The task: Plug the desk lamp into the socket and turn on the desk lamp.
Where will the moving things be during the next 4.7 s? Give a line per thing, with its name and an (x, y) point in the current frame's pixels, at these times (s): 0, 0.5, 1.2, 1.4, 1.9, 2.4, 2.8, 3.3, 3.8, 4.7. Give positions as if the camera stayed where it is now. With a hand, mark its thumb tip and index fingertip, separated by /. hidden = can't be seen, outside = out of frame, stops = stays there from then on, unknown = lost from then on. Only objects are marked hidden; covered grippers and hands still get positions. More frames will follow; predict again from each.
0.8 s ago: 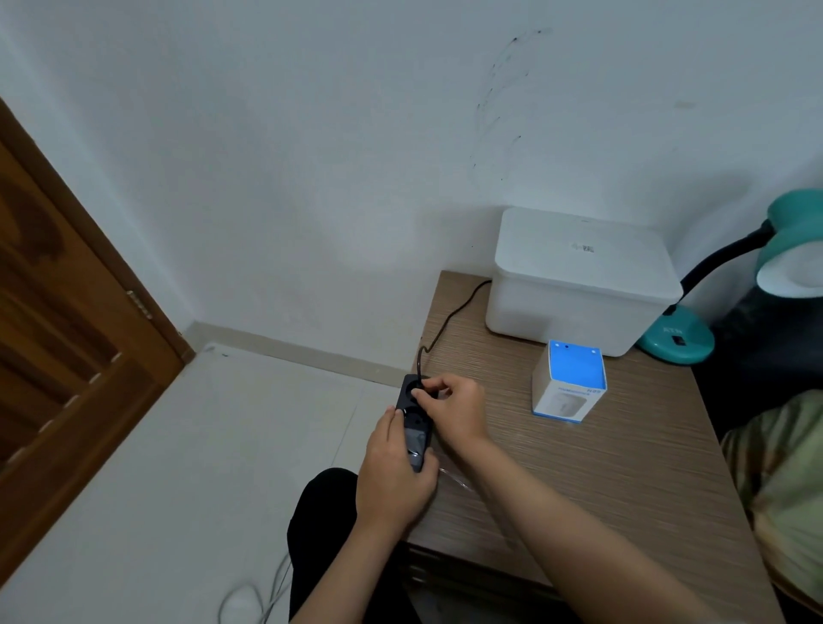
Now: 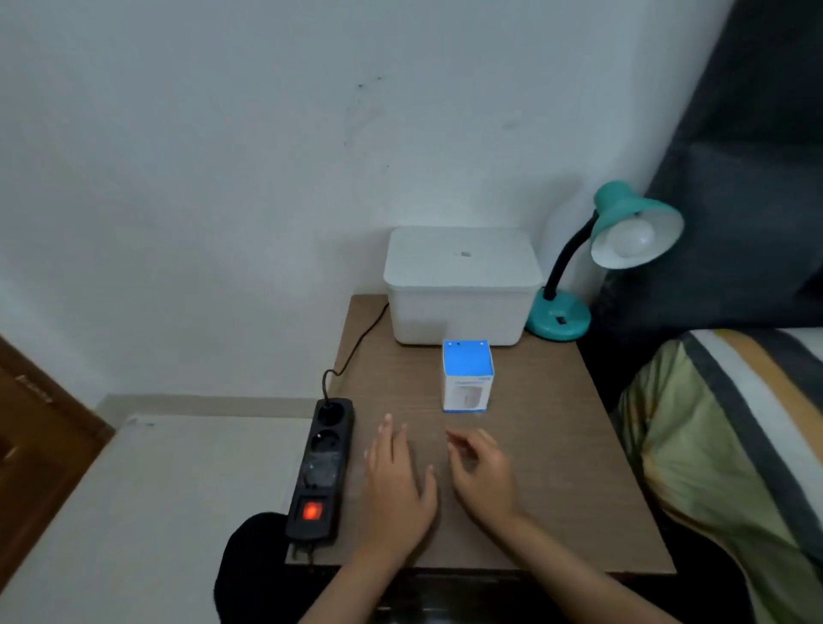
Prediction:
left hand: (428, 468)/(405, 432) (557, 430)/(543, 403) (561, 416)/(542, 374) (562, 414)/(543, 372) (560, 419)/(540, 383) (559, 423)/(537, 388) (559, 422)/(539, 386) (563, 414)/(543, 371) stops
right hand: (452, 448)/(447, 436) (566, 369)/(568, 353) (556, 337)/(563, 320) (557, 336)/(564, 318) (557, 336)/(564, 321) (557, 335)/(563, 315) stops

